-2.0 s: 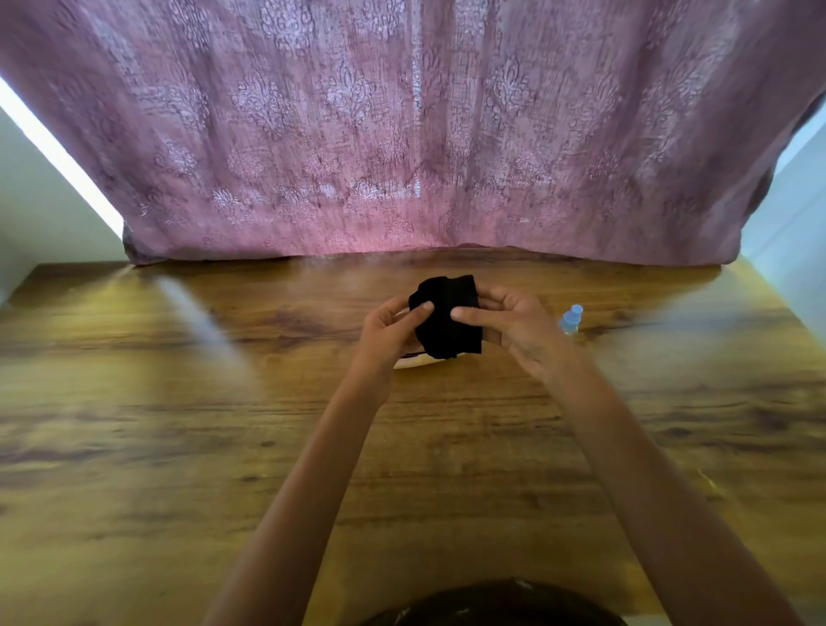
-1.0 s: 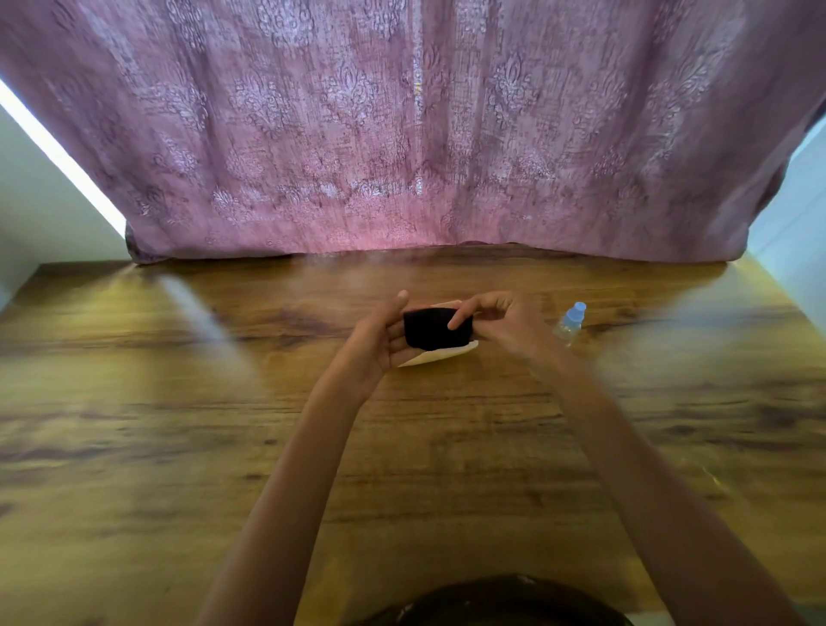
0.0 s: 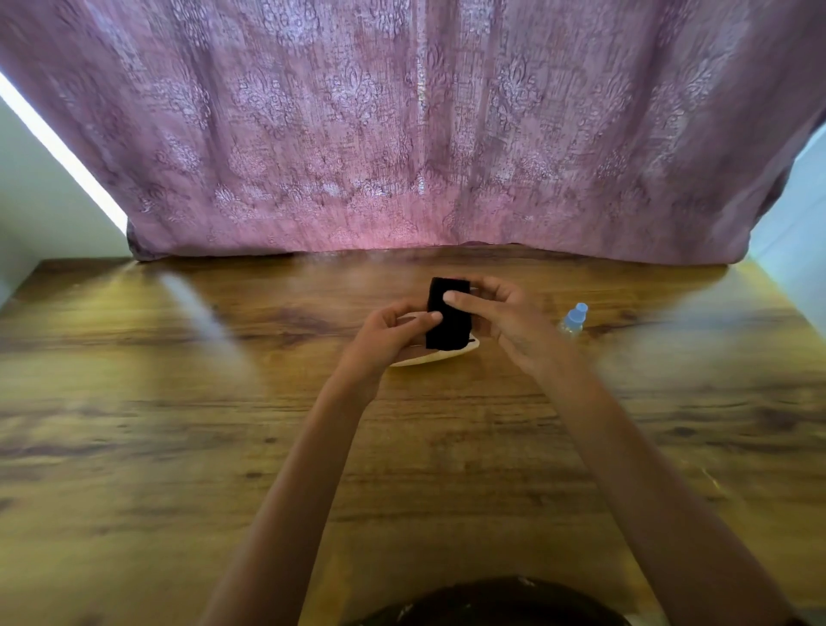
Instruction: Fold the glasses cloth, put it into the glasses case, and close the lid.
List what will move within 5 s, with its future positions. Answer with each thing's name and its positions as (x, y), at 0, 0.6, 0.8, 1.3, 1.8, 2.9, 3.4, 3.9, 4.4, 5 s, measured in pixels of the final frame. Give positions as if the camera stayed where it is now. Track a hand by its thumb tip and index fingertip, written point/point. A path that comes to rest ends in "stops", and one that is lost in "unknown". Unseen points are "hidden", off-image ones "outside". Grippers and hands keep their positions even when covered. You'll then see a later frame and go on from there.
black glasses cloth: (448, 314) (443, 320) (442, 332) (431, 329) (458, 327) (429, 347) (435, 351) (437, 350) stops
left hand: (439, 316)/(444, 308) (421, 317)/(434, 309) (419, 300)/(438, 313) (422, 325)/(424, 309) (424, 353)/(362, 309) (421, 376)/(386, 322) (420, 379)/(386, 324) (423, 376)/(385, 322) (423, 373)/(396, 316) (414, 359)/(409, 326)
right hand: (450, 297)/(448, 281) (451, 316)/(448, 289) (455, 320)/(437, 313) (439, 320)/(436, 313) (463, 320)/(464, 310) (435, 339)/(440, 330) (434, 349)/(430, 334) (435, 355)/(431, 336) (451, 378)/(452, 306) (456, 369)/(455, 325)

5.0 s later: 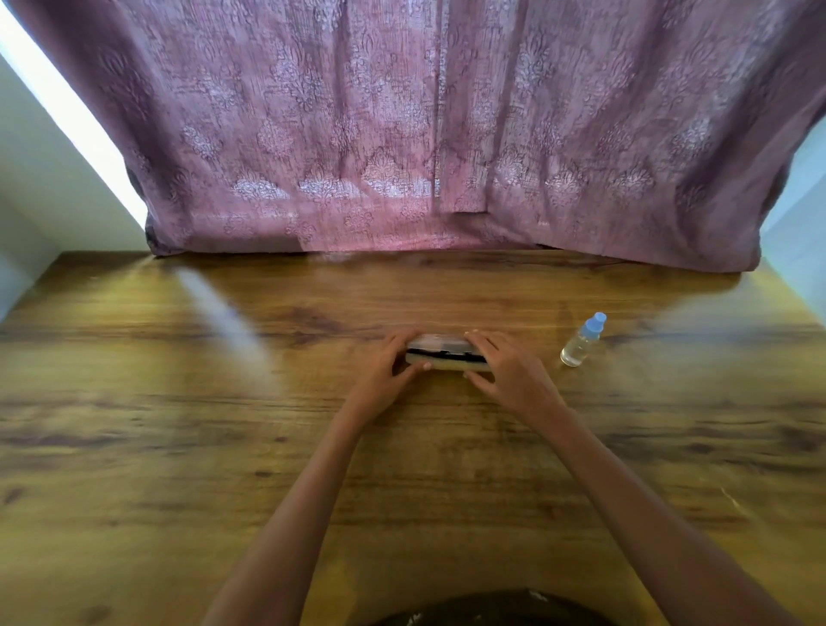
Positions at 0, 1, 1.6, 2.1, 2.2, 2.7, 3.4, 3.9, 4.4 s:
translucent plastic glasses case: (447, 352) (445, 351) (451, 334) (455, 310) (455, 310) (463, 309) stops
small clear spray bottle with blue cap: (583, 339) (583, 339) (583, 339) (583, 339) (583, 339) (583, 339) (582, 341) (563, 318) (533, 306)
left hand: (427, 364)/(422, 329) (414, 365)/(420, 335) (423, 354)/(420, 318) (428, 328)/(423, 292) stops
right hand: (469, 374)/(469, 331) (479, 373)/(472, 339) (476, 353)/(472, 313) (481, 326)/(474, 294) (482, 325)/(474, 294) (495, 300)/(496, 275) (560, 357)/(596, 327) (544, 333)/(565, 321) (520, 324)/(540, 306)

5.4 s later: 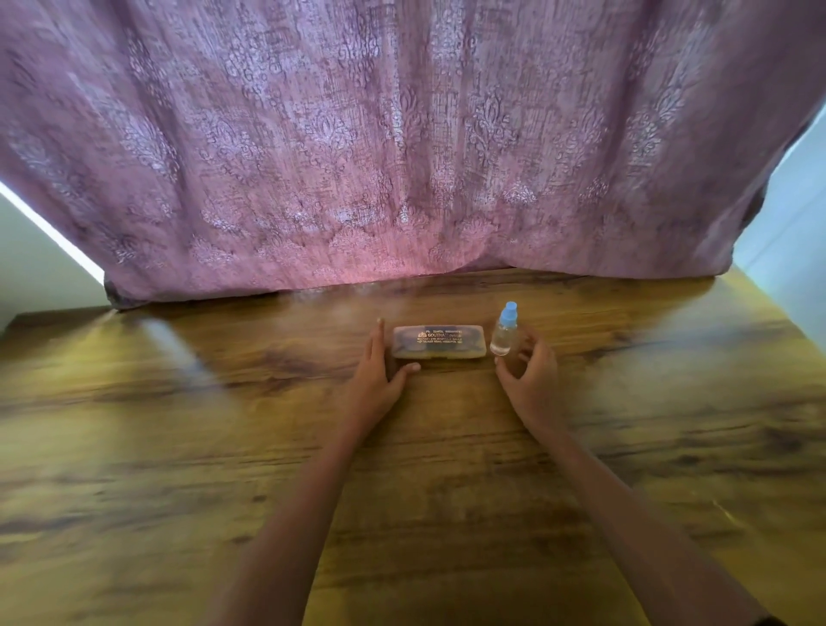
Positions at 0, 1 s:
left hand: (415, 364)/(381, 319) (432, 377)/(393, 347)
right hand: (497, 362)/(523, 332) (458, 399)/(470, 360)

